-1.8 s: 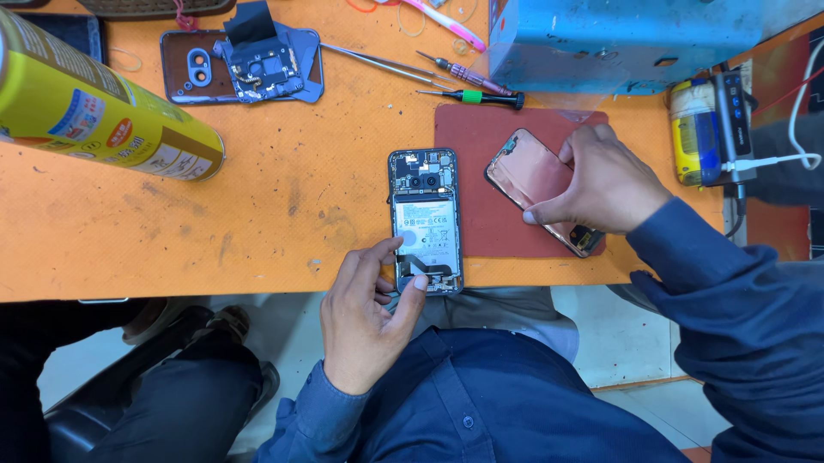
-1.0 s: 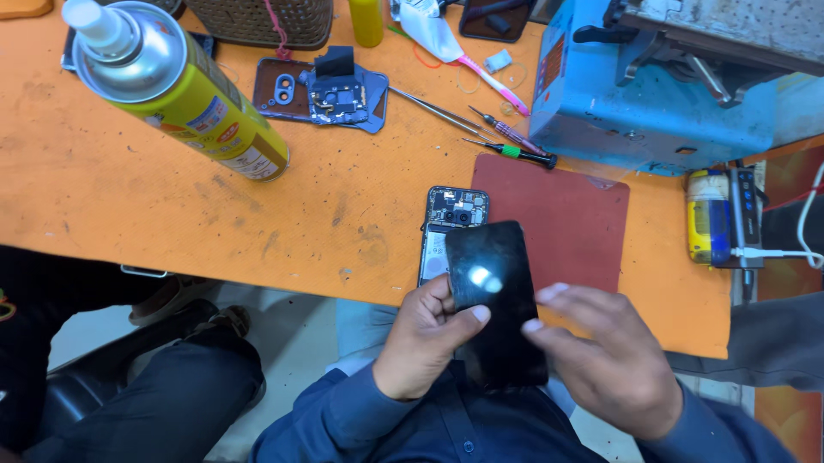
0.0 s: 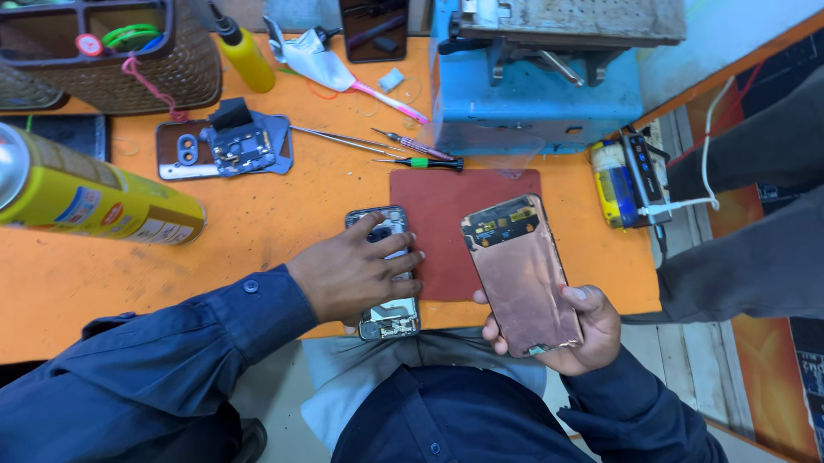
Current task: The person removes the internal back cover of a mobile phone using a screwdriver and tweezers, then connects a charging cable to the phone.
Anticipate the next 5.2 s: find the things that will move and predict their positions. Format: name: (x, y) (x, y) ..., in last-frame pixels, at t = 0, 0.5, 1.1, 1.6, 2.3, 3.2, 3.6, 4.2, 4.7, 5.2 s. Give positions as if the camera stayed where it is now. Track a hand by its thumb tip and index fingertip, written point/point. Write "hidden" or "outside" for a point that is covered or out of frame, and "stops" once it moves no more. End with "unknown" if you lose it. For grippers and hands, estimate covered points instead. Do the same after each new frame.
opened smartphone body: (382, 273) (397, 269) (356, 326) (345, 342) (342, 344) (351, 317) (354, 308) (434, 322) (391, 324) (339, 299)
phone display panel with copper backing: (521, 275) (535, 280) (462, 300) (467, 291) (452, 312) (387, 307) (384, 298) hidden hidden hidden
left hand: (350, 327)/(419, 285) (386, 316)/(401, 230) (306, 314)/(397, 259) (299, 336)/(403, 275) (303, 350)/(399, 270) (341, 376)/(395, 269) (358, 367)/(386, 263) (406, 349)/(357, 273) (362, 309)/(401, 274) (245, 304)/(321, 242)
right hand: (577, 287)/(496, 270) (597, 291)/(507, 271) (502, 337)/(455, 315) (520, 295)/(437, 283) (487, 360)/(448, 323) (403, 388)/(405, 310) (409, 385)/(402, 302) (428, 355)/(442, 266) (384, 364)/(406, 276) (450, 321)/(441, 292)

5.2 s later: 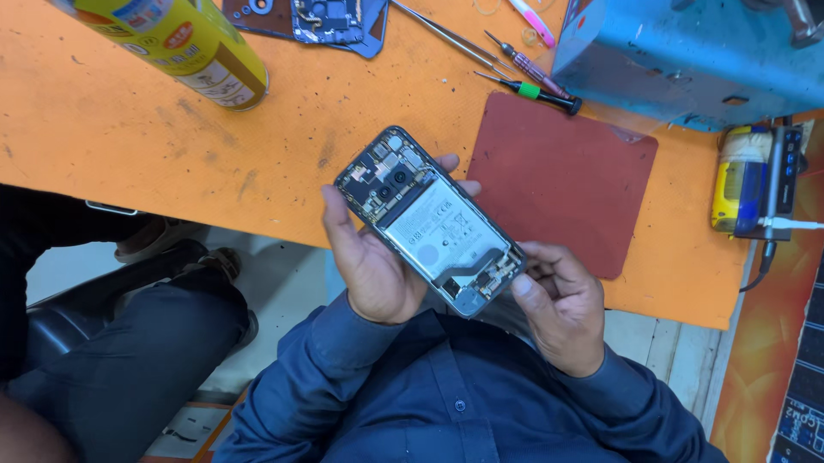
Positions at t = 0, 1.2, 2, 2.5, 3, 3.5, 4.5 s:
opened smartphone body: (429, 221) (422, 186) (420, 179) (426, 176) (423, 181) (430, 187) (444, 197)
left hand: (321, 190)/(423, 148) (345, 187)/(447, 150) (342, 197)/(448, 154) (353, 194)/(455, 155) (347, 185)/(454, 156) (358, 171)/(457, 155) (386, 147)/(471, 151)
right hand: (521, 284)/(520, 250) (504, 239)/(508, 228) (498, 246)/(501, 226) (496, 248)/(499, 222) (498, 256)/(496, 225) (517, 242)/(518, 235) (497, 243)/(512, 241)

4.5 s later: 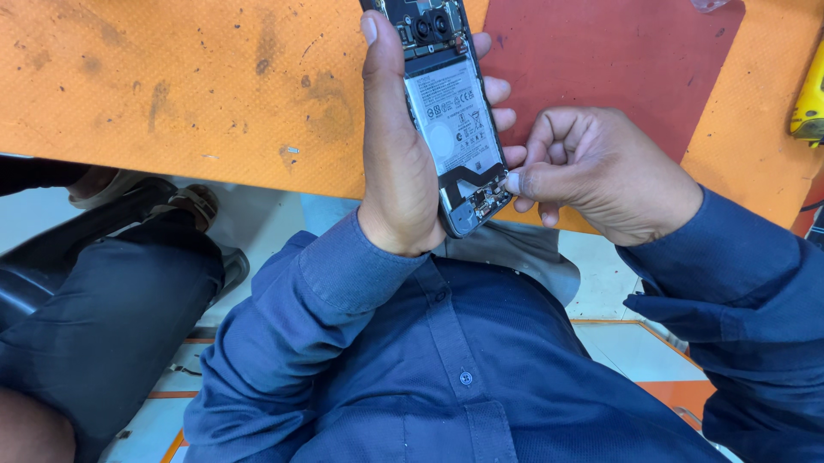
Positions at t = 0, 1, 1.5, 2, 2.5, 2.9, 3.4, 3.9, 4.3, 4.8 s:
opened smartphone body: (444, 113) (453, 112) (472, 133) (474, 136) (475, 135) (475, 137) (445, 122) (529, 140) (527, 158) (548, 121)
left hand: (345, 25)/(483, 40) (356, 51)/(513, 71) (386, 67)/(513, 108) (393, 75)/(519, 103) (394, 72)/(520, 102) (398, 72)/(521, 104) (358, 73)/(493, 51) (475, 242)/(359, 78) (474, 199)/(470, 198) (518, 130)/(501, 99)
right hand: (515, 177)/(535, 174) (568, 130)/(587, 99) (520, 103)/(530, 14) (511, 103)/(523, 4) (515, 106)/outside (515, 106)/(532, 2) (478, 174)/(510, 84) (549, 180)/(545, 164) (550, 203)/(532, 179) (560, 151)/(581, 108)

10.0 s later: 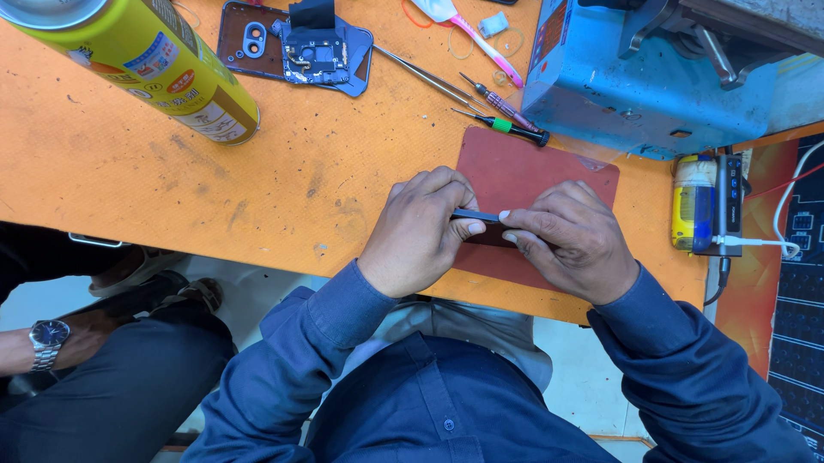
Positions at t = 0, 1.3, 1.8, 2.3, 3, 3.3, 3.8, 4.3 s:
opened smartphone body: (485, 217) (458, 243) (461, 248) (464, 249) (466, 256) (461, 249) stops
left hand: (481, 228)/(468, 213) (385, 209)/(487, 206) (402, 215)/(499, 218) (407, 213)/(503, 225) (413, 218)/(503, 234) (399, 209)/(498, 224) (403, 204)/(492, 217) (403, 202)/(491, 217)
right hand: (513, 237)/(509, 218) (493, 254)/(502, 235) (507, 228)/(504, 227) (528, 211)/(519, 221) (658, 122)/(644, 134) (657, 179)/(630, 207) (598, 343)/(610, 342) (787, 291)/(774, 300)

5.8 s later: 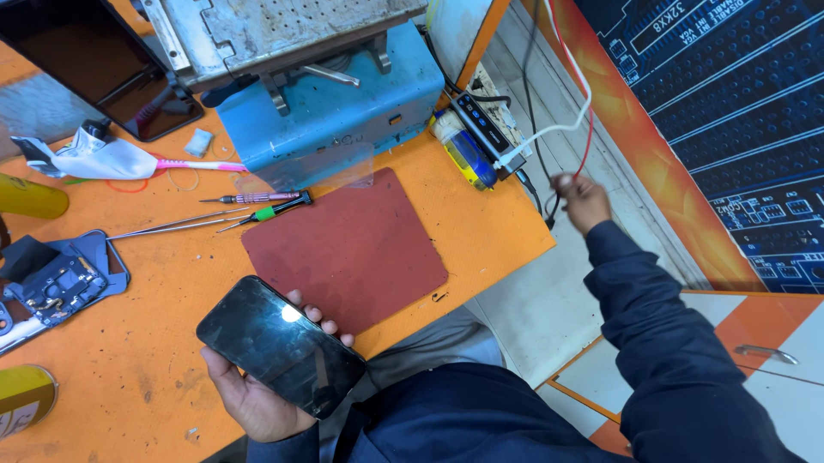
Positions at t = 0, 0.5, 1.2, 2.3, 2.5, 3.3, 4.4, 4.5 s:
opened smartphone body: (281, 346) (281, 349) (279, 352) (276, 314) (265, 317) (282, 305) stops
phone display panel with copper backing: (281, 346) (281, 349) (279, 352) (276, 314) (265, 317) (282, 305) stops
red charging cable: (588, 135) (675, 53) (471, 193) (484, 246) (482, 251) (500, 233) stops
left hand: (199, 355)/(292, 299) (199, 356)/(292, 299) (198, 364)/(284, 299) (187, 337)/(254, 265) (178, 353)/(240, 266) (203, 343)/(267, 256) (209, 346)/(281, 257) (212, 344)/(281, 256)
right hand: (563, 176)/(554, 182) (722, 98)/(739, 68) (426, 249)/(406, 232) (351, 355)/(343, 336) (353, 348)/(347, 332) (364, 338)/(360, 325) (371, 335)/(371, 326) (372, 334)/(372, 324)

